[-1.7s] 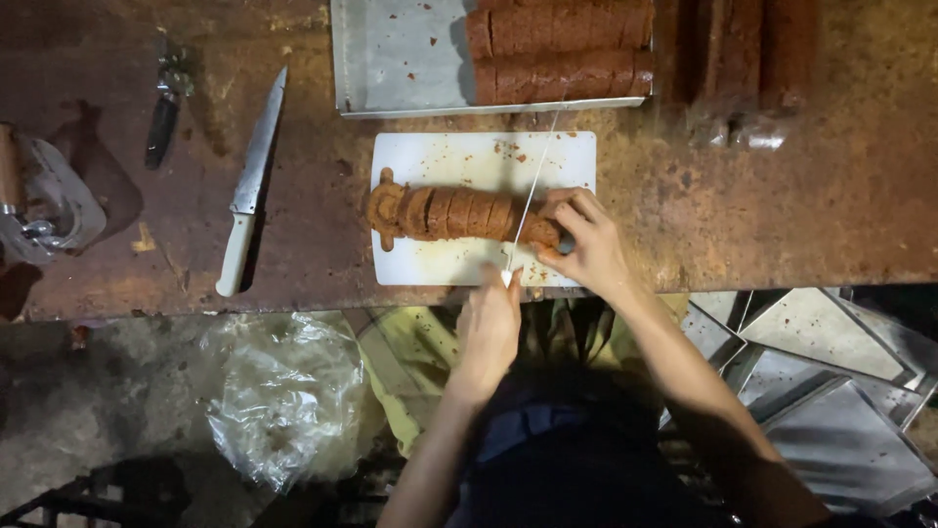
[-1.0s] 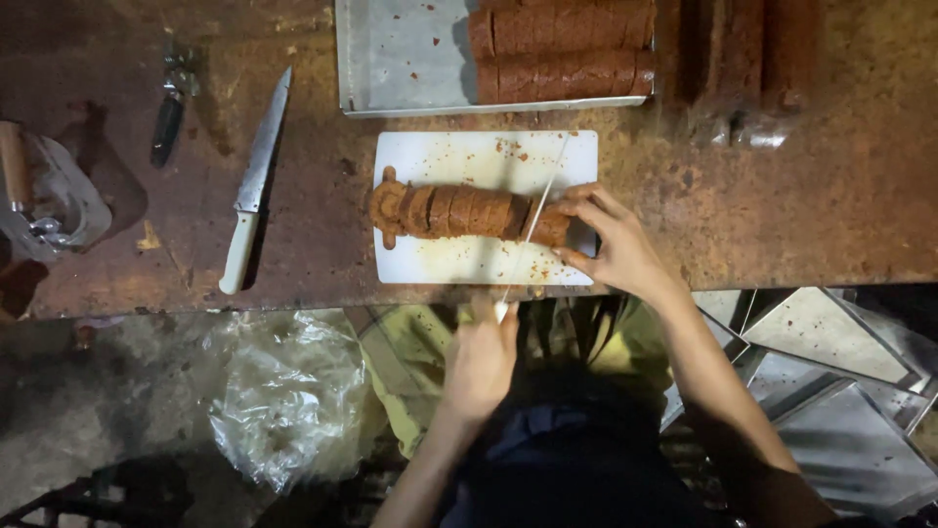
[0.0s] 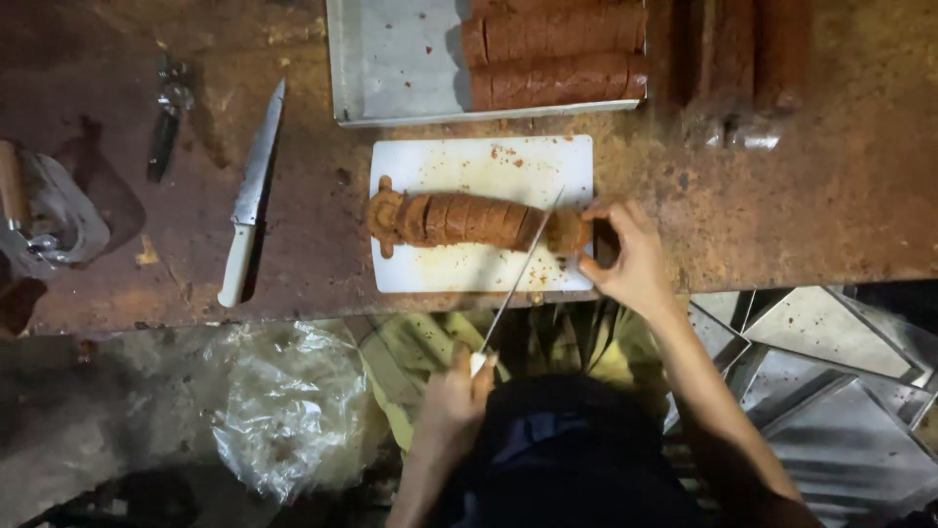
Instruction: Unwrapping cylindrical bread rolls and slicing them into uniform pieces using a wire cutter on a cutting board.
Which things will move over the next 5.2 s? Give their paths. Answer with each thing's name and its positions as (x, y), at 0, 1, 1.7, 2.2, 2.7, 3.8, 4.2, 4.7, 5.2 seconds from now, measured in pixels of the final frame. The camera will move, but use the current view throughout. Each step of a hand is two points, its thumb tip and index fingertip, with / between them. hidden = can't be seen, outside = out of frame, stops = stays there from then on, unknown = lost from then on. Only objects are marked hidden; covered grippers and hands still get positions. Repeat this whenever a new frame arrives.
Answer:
white-handled slicing knife with smooth dark blade: (503, 307) (342, 214) stops
brown bread roll with crumbly end: (475, 220) (458, 218) (411, 35) (435, 51) stops
reddish-brown bread roll: hidden hidden hidden hidden outside (471, 210) (446, 249) (472, 240) (467, 231)
clear plastic wrapper: hidden hidden hidden hidden outside (343, 306) (293, 399) (270, 400) hidden
left hand: (487, 357)/(473, 359) (392, 252)/(399, 201) (426, 127)/(395, 82) (401, 147)/(385, 126) (345, 222)/(353, 216) (271, 341)/(284, 313) (275, 453)/(262, 453) (288, 393)/(282, 394) (362, 268)/(325, 254)
right hand: (577, 249)/(585, 217) (503, 272)/(503, 210) outside/(382, 3) unknown

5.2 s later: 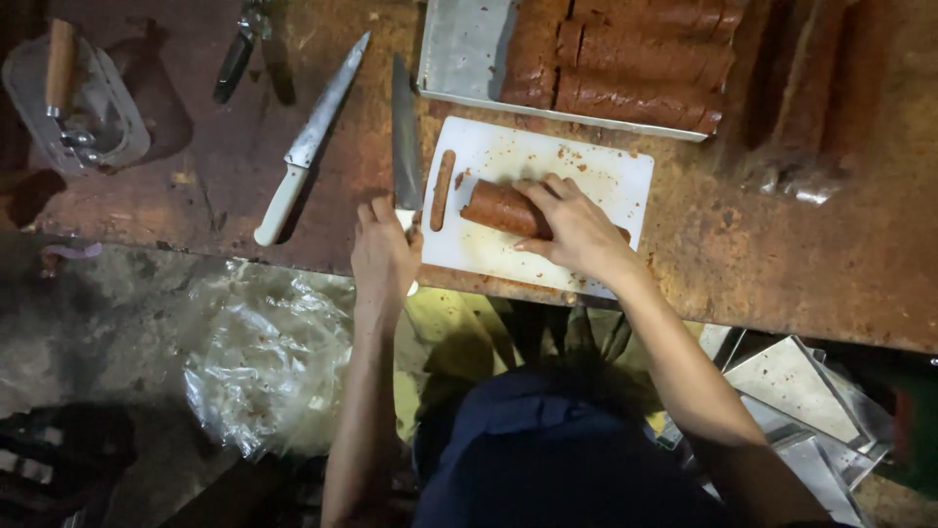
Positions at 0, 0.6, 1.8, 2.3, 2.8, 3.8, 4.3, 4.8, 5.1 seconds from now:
white-handled slicing knife with smooth dark blade: (406, 176) (491, 197) (488, 220) (494, 241) (485, 268) (487, 301) (556, 186) (504, 302) (507, 289)
left hand: (419, 235)/(387, 212) (491, 245)/(473, 251) (490, 279)/(468, 284) (495, 287)/(480, 309) (486, 329)/(458, 327) (485, 364)/(457, 362) (557, 243)/(531, 249) (507, 353)/(482, 359) (501, 346)/(476, 338)
right hand: (520, 251)/(517, 193) (505, 240)/(512, 206) (523, 248)/(528, 210) (518, 246)/(529, 211) (542, 252)/(544, 211) (560, 264)/(552, 212) (561, 257)/(573, 219) (562, 257)/(571, 220) (575, 260)/(584, 219)

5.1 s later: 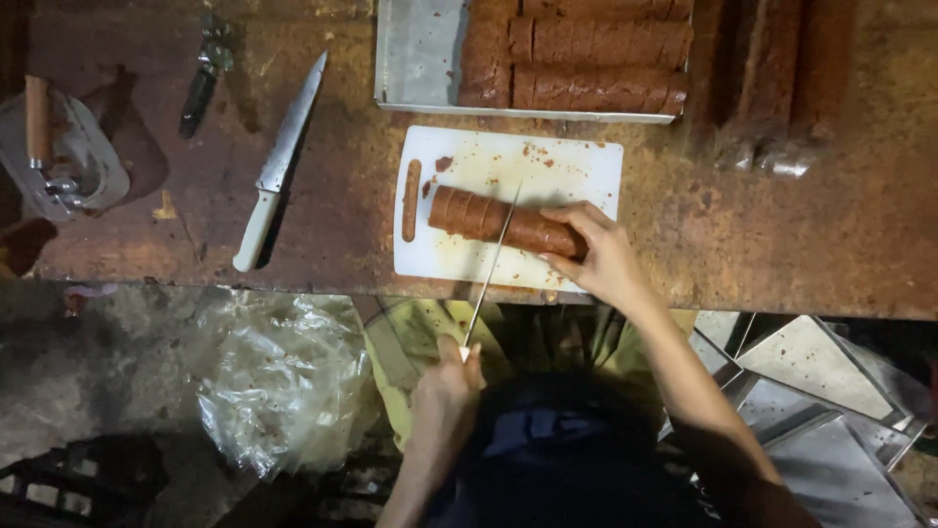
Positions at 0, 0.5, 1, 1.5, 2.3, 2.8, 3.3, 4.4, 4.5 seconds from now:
white-handled slicing knife with smooth dark blade: (484, 290) (526, 199) (480, 314) (547, 182) (514, 272) (548, 228) (502, 313) (523, 310) (519, 306)
left hand: (477, 349)/(454, 342) (520, 255)/(499, 261) (473, 393)/(464, 384) (545, 244)/(522, 252) (515, 327)/(495, 342) (538, 279)/(522, 285) (487, 372)/(465, 372) (508, 365)/(482, 375) (507, 361)/(482, 358)
right hand: (540, 257)/(543, 214) (536, 253)/(547, 223) (544, 256)/(553, 222) (551, 254)/(561, 228) (565, 259)/(568, 223) (564, 252)/(580, 229) (574, 269)/(586, 227) (600, 263)/(613, 241) (603, 263)/(617, 237)

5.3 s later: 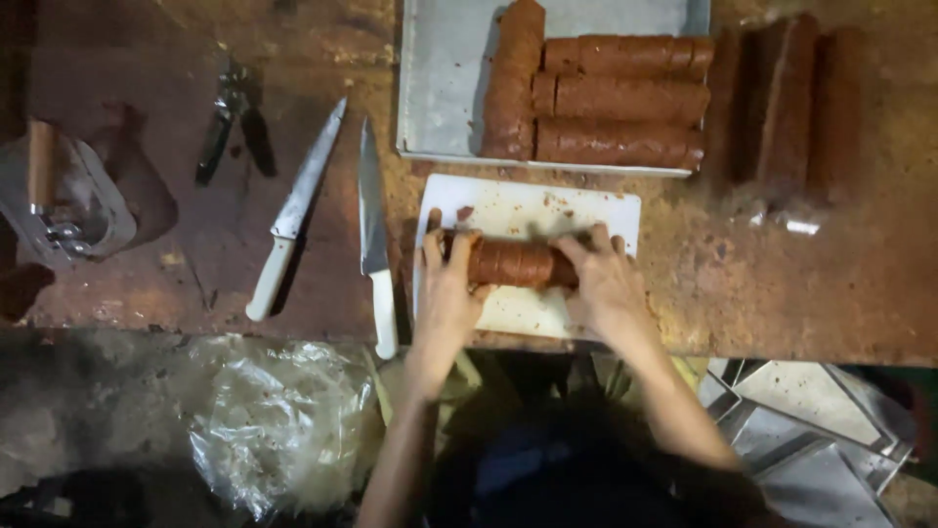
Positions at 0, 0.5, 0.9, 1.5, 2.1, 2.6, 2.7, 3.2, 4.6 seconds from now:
white-handled slicing knife with smooth dark blade: (374, 239) (374, 239) (374, 239) (374, 239) (374, 239) (374, 239) (374, 239) (374, 239) (463, 346)
reddish-brown bread roll: (513, 264) (451, 71) (469, 89) stops
reddish-brown bread roll: hidden hidden hidden (544, 55) (570, 223) (558, 273) (557, 274) (546, 272) (545, 269)
clear plastic wrapper: hidden hidden hidden (532, 45) (454, 328) (264, 447) (268, 442) (277, 452) hidden
left hand: (491, 289)/(470, 225) (447, 143)/(429, 114) (435, 168)/(410, 144) (519, 225)/(484, 187) (355, 345)/(353, 325) (297, 487)/(292, 475) (304, 475)/(307, 475) (389, 301)/(345, 293) (464, 411)/(441, 399)
right hand: (558, 293)/(551, 248) (482, 18)/(439, 30) unknown

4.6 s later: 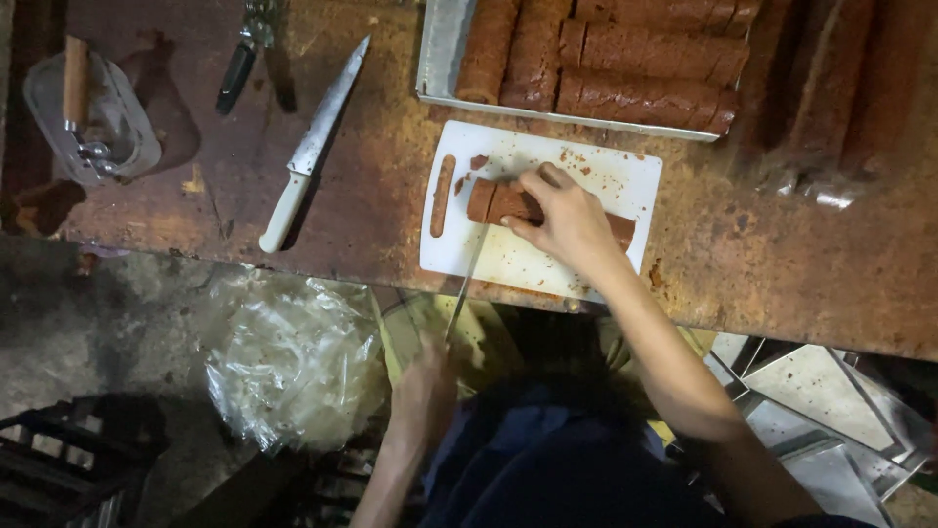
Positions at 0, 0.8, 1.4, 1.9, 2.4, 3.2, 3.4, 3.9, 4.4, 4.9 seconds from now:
white-handled slicing knife with smooth dark blade: (463, 290) (520, 179) (477, 299) (547, 171) (492, 302) (561, 189) (535, 246) (534, 257) (585, 200) (529, 303)
left hand: (458, 351)/(437, 340) (517, 233)/(499, 244) (458, 368)/(460, 357) (541, 228)/(521, 233) (486, 387)/(475, 375) (551, 247)/(532, 264) (524, 305)/(501, 307) (522, 315)/(503, 324) (576, 259)/(549, 266) (518, 354)/(499, 365)
right hand: (504, 232)/(515, 198) (524, 239)/(538, 201) (535, 248)/(540, 201) (543, 245)/(558, 207) (549, 246)/(559, 211) (556, 251)/(574, 221) (562, 251)/(579, 219) (575, 264)/(584, 222) (584, 259)/(597, 224) (584, 255)/(602, 222)

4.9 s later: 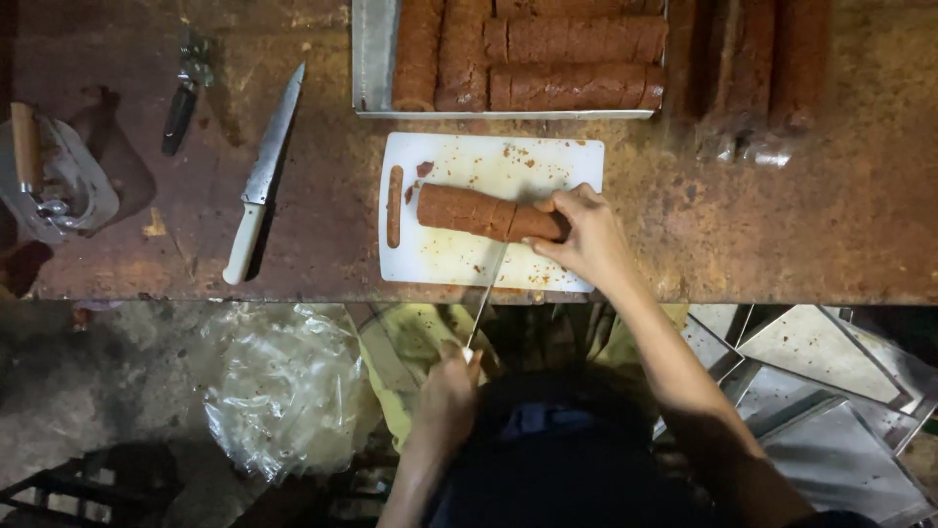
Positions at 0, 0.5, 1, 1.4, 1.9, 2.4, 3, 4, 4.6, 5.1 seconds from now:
white-handled slicing knife with smooth dark blade: (485, 298) (525, 214) (520, 247) (496, 289) (566, 196) (551, 222) (525, 276) (511, 300) (319, 204) (314, 187)
reddish-brown bread roll: (494, 216) (499, 215) (500, 217) (500, 213) (499, 204) (499, 201) (501, 202) (506, 198) (490, 202) (479, 194)
left hand: (480, 350)/(465, 363) (519, 270)/(498, 278) (510, 298)/(496, 319) (494, 341)/(471, 344) (555, 249)/(531, 257) (540, 271)/(522, 282) (522, 329)/(496, 330) (491, 357)/(470, 356) (369, 248)/(318, 251) (465, 230)/(457, 159)
right hand: (531, 243)/(543, 209) (547, 257)/(553, 222) (550, 251)/(563, 218) (550, 254)/(563, 212) (557, 254)/(568, 218) (559, 245)/(575, 219) (578, 254)/(587, 219) (592, 253)/(603, 222) (553, 238)/(547, 192) (544, 215)/(505, 155)

